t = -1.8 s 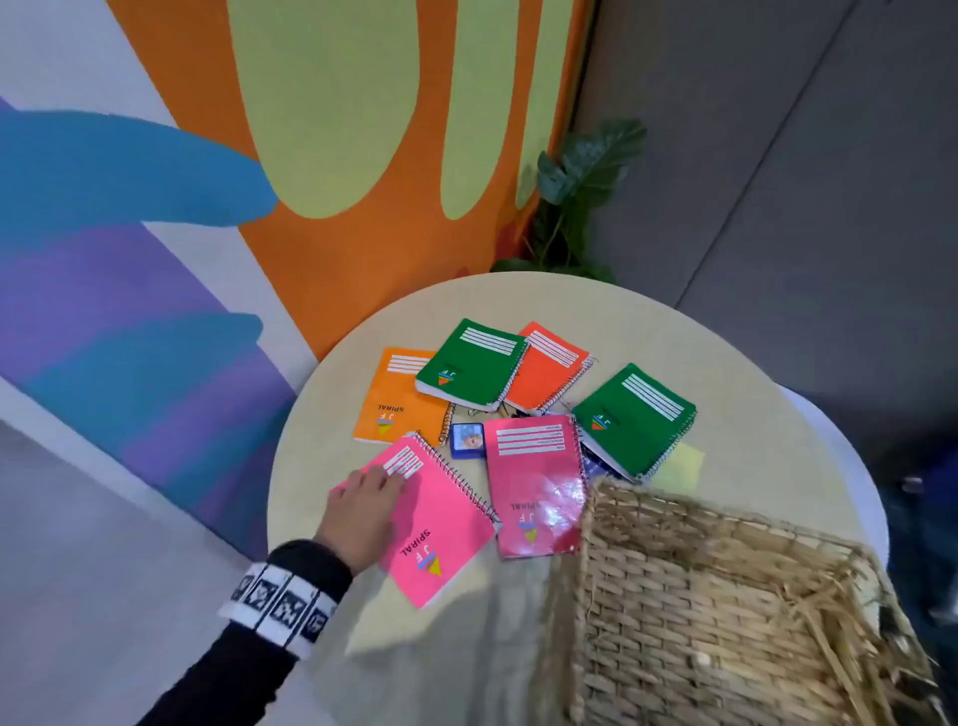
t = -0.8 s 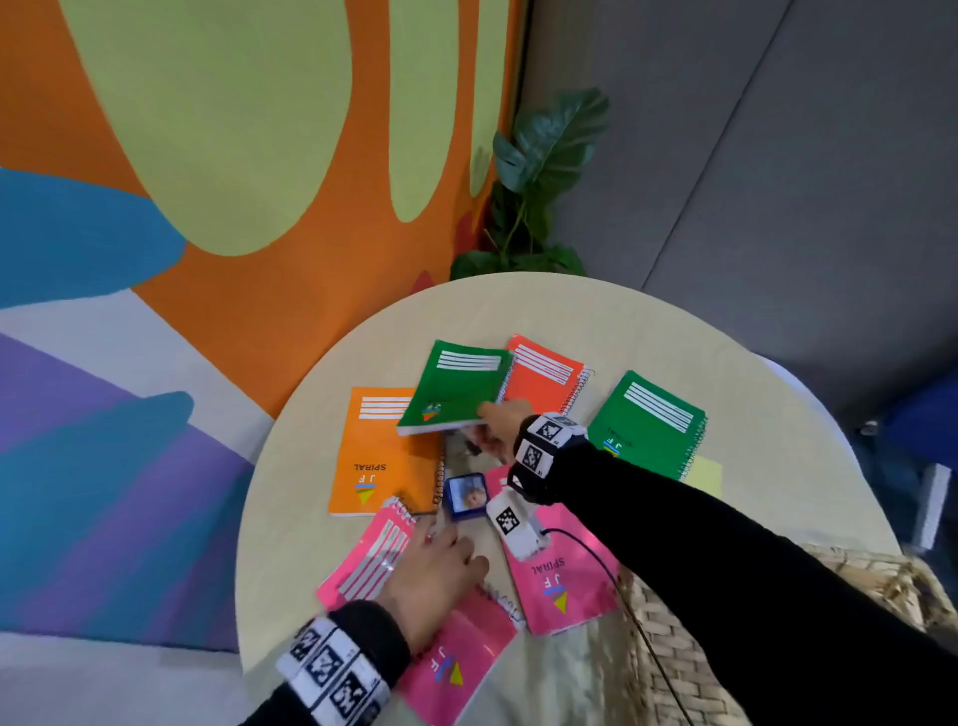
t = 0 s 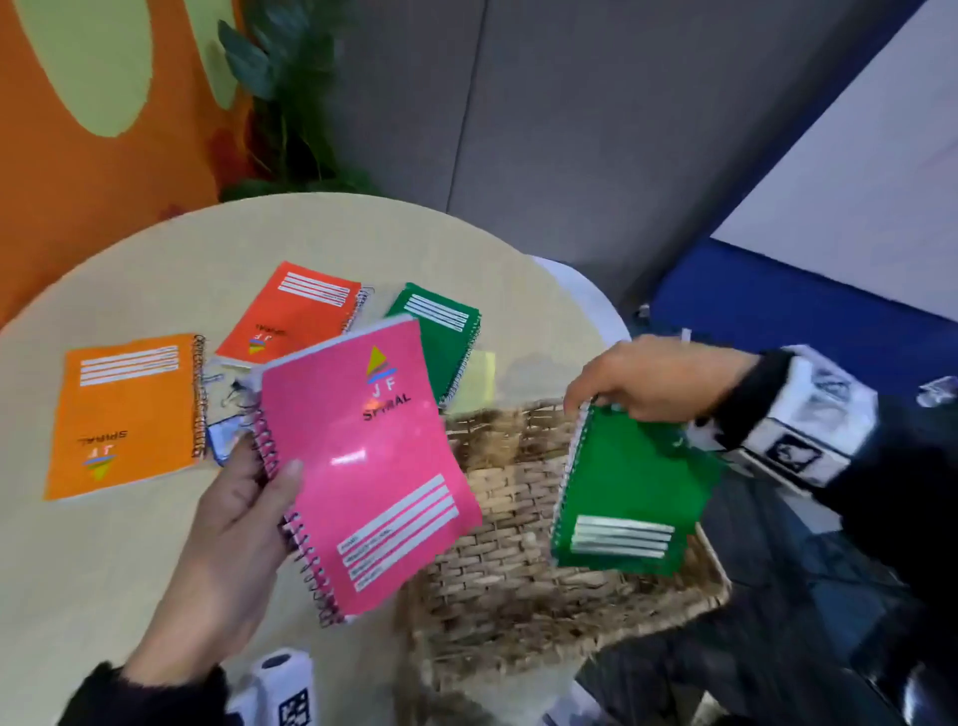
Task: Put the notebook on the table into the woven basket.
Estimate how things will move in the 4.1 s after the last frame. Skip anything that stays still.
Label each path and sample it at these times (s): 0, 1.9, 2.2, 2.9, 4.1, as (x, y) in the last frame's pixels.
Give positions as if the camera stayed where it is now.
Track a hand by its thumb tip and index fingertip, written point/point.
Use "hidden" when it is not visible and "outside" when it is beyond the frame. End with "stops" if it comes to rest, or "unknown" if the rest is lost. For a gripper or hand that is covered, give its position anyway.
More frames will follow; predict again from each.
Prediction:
pink spiral notebook: (364, 467) (590, 524) stops
green spiral notebook: (632, 491) (518, 512) (518, 512) (518, 512) hidden
glossy pink spiral notebook: hidden (341, 470) (337, 475) (267, 429) (402, 504)
green spiral notebook: (442, 338) (442, 338) (419, 342) (423, 304) (593, 533)
left hand: (310, 462)/(322, 419) (361, 414)/(388, 393) (353, 390)/(363, 397) (207, 425)/(224, 401) (404, 549)/(378, 489)
right hand: (606, 396)/(559, 412) (494, 347)/(499, 351) (443, 337)/(453, 340) (440, 316)/(434, 317) (532, 512)/(493, 434)

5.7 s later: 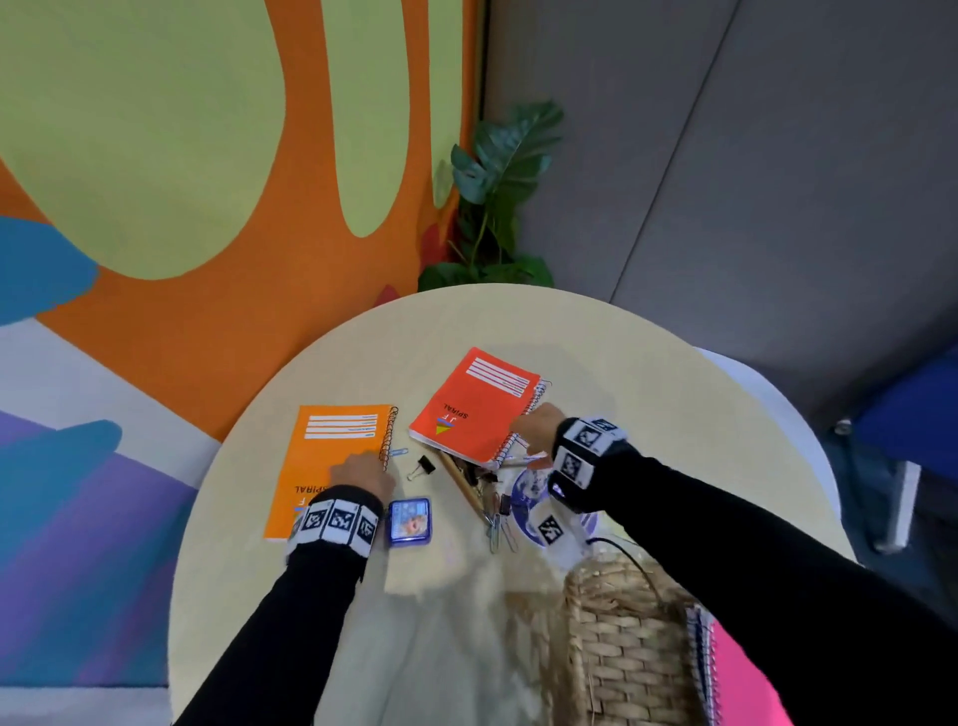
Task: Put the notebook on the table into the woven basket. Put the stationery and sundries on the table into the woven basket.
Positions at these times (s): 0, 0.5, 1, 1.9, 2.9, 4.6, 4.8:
red-orange spiral notebook: (479, 407) (481, 394) (719, 460) outside (803, 628) stops
orange spiral notebook: (331, 466) (339, 382) (393, 467) outside outside outside outside
small blue box with picture: (409, 521) (409, 521) (409, 521) (409, 521) (409, 521) (471, 655) (530, 612)
tan wooden pen: (464, 486) (464, 486) (464, 486) (464, 486) (464, 486) (460, 472) (577, 498)
left hand: (381, 473)/(375, 482) (284, 421)/(291, 410) (320, 455)/(357, 435) outside (683, 698)/(684, 662) (498, 692)/(484, 597) (558, 658)/(535, 573)
right hand: (510, 432)/(516, 433) (497, 423)/(501, 424) (826, 419)/(769, 397) outside/(702, 628) outside/(857, 716) (445, 437)/(454, 445) (565, 470)/(587, 484)

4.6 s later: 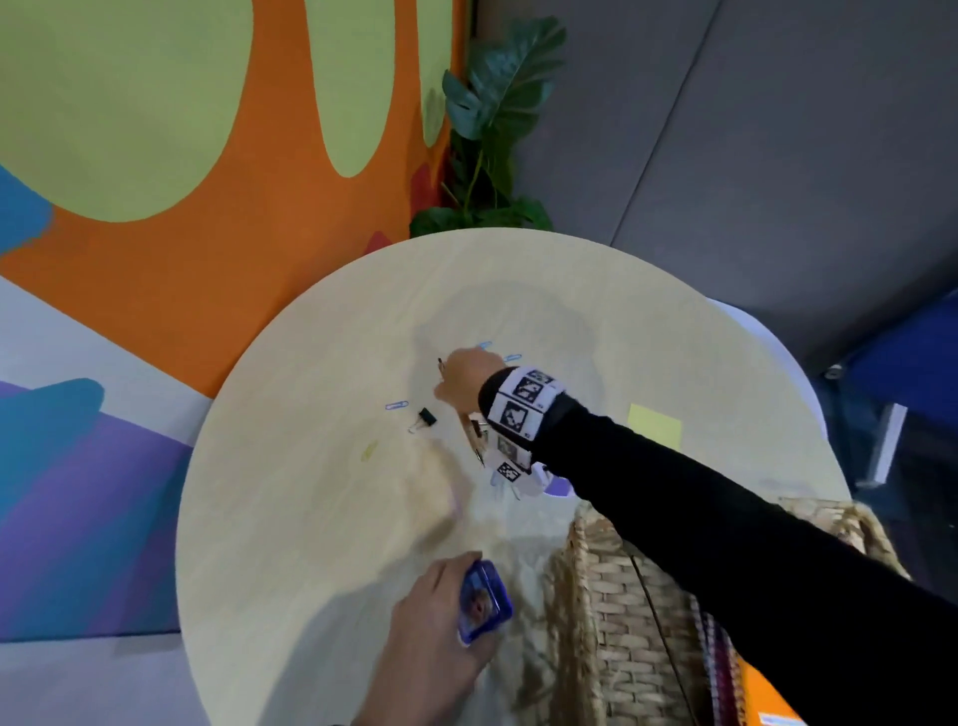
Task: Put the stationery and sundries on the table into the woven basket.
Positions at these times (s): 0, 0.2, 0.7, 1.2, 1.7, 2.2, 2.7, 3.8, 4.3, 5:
small blue box with picture: (484, 600) (543, 560) (642, 561) (635, 571) (629, 579) (623, 587) stops
tan wooden pen: (464, 424) (590, 449) (635, 545) (668, 618) stops
white marker with black cap: (517, 410) (517, 410) (517, 410) (517, 410) (517, 410) (517, 410) (490, 412) hidden (658, 642) (658, 642)
black binder clip: (425, 418) (425, 418) (425, 418) (425, 418) (425, 418) (425, 418) (427, 416) (633, 509) (627, 574) (620, 652)
left hand: (513, 634)/(494, 545) (572, 603)/(546, 522) (660, 600)/(657, 510) (652, 601)/(641, 581) (682, 608)/(686, 612) (468, 459)/(471, 452) (432, 419)/(416, 397) (666, 538)/(655, 506) (678, 696)/(659, 682) (617, 480)/(604, 493)
right hand: (449, 389)/(458, 397) (580, 419)/(602, 434) (658, 583)/(657, 573) (930, 704)/outside outside (615, 406)/(612, 411) (499, 419)/(505, 413) (663, 607)/(660, 599) (779, 608)/(801, 650) (778, 569)/(783, 581)

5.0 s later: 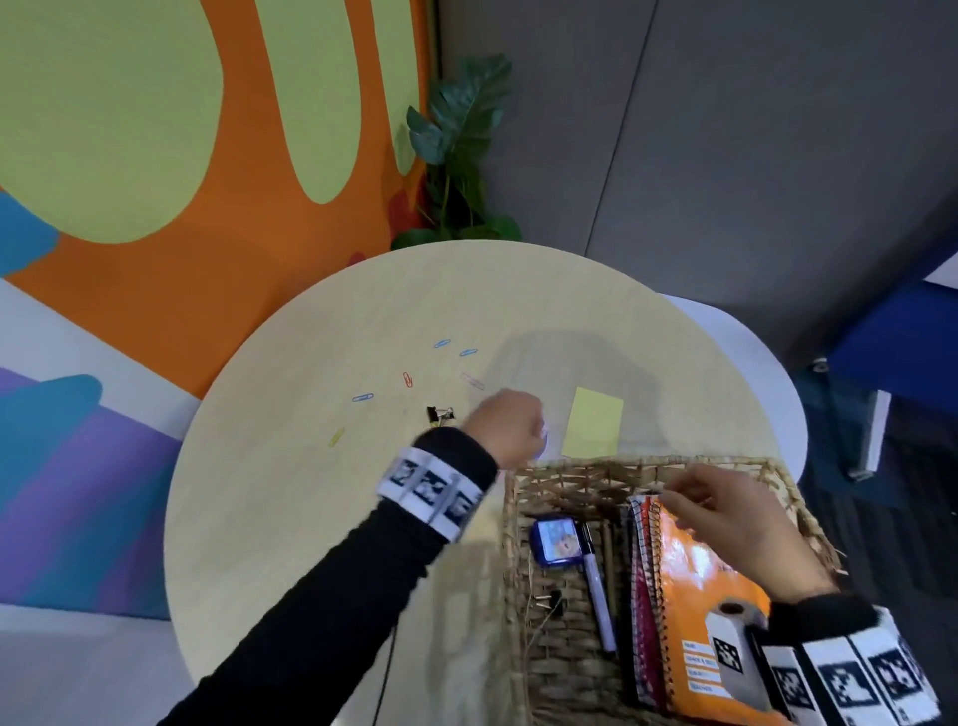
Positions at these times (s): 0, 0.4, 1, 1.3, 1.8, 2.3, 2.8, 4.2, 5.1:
black binder clip: (433, 413) (433, 413) (427, 409) (424, 405) (467, 433) (553, 594) hidden hidden hidden
black binder clip: (448, 415) (448, 415) (444, 412) (468, 383) hidden hidden hidden hidden hidden
yellow paper clip: (337, 437) (337, 437) (337, 437) (337, 437) (337, 437) (337, 437) (337, 437) (321, 414) (522, 534)
left hand: (532, 437)/(521, 449) (422, 413)/(430, 391) (432, 412)/(433, 405) (426, 412)/(427, 404) (478, 441)/(481, 425) (552, 592)/(555, 582) (588, 633)/(581, 598) (331, 428)/(329, 433) (499, 520)/(519, 530)
right hand: (659, 498)/(662, 507) (489, 379)/(484, 379) (448, 413)/(453, 412) (476, 379)/(473, 379) (558, 565)/(558, 562) (600, 541)/(609, 540) (656, 574)/(658, 567) (413, 467)/(422, 458) (578, 582)/(579, 580)

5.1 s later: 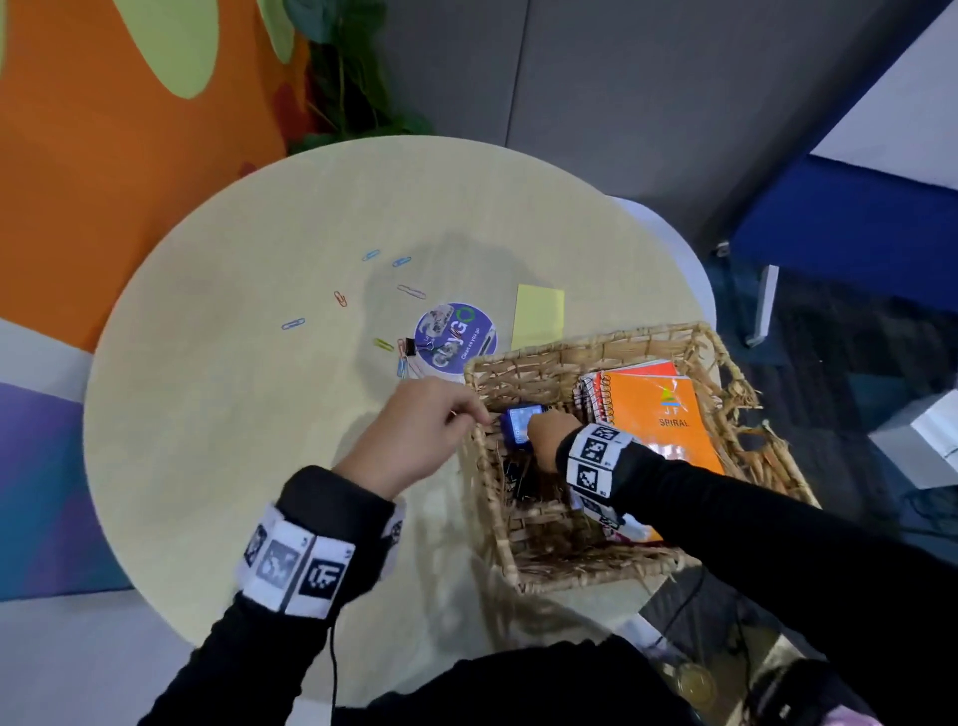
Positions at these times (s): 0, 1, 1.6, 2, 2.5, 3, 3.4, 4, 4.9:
dark blue paper clip: (293, 323) (293, 323) (293, 323) (293, 322) (315, 305) (342, 283) hidden hidden hidden
red paper clip: (340, 298) (340, 298) (340, 298) (361, 282) (403, 251) hidden hidden hidden hidden
left hand: (468, 412)/(488, 418) (557, 412)/(554, 421) (273, 324)/(280, 323) (279, 315)/(282, 312) (296, 318)/(286, 324) (342, 281)/(336, 284) (511, 401)/(532, 408) (550, 478)/(546, 466) (407, 369)/(394, 374)
right hand: (544, 459)/(545, 457) (606, 388)/(612, 407) (335, 283)/(350, 291) (337, 295)/(348, 285) (419, 252)/(419, 257) (552, 448)/(551, 444) (579, 421)/(595, 419) (697, 485)/(709, 501) (518, 278)/(523, 284)

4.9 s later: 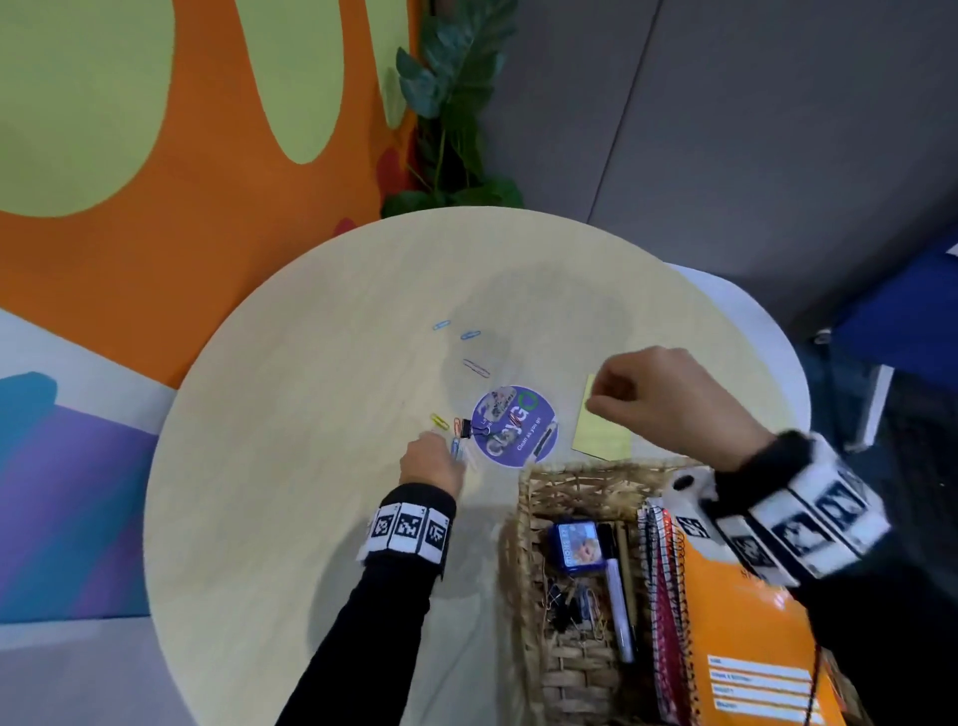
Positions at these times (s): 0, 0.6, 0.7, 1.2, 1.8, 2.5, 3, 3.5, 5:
black binder clip: (465, 428) (463, 421) (463, 422) (497, 415) hidden hidden hidden hidden hidden
light blue and white paper clips: (455, 457) (394, 466) (387, 471) (438, 489) (556, 559) hidden hidden hidden hidden
yellow paper clip: (440, 422) (440, 422) (440, 422) (440, 422) (440, 422) (440, 422) (440, 423) (440, 424) (534, 518)
left hand: (459, 455)/(444, 456) (395, 480)/(391, 497) (388, 490)/(385, 504) (436, 503)/(429, 518) (554, 578)/(537, 588) unknown
right hand: (592, 402)/(596, 408) (458, 445)/(473, 420) (460, 442)/(474, 420) (501, 427)/(499, 412) (555, 616)/(563, 597) (822, 722)/(833, 709) (754, 603)/(766, 607) (514, 356)/(516, 361) (610, 604)/(605, 607)

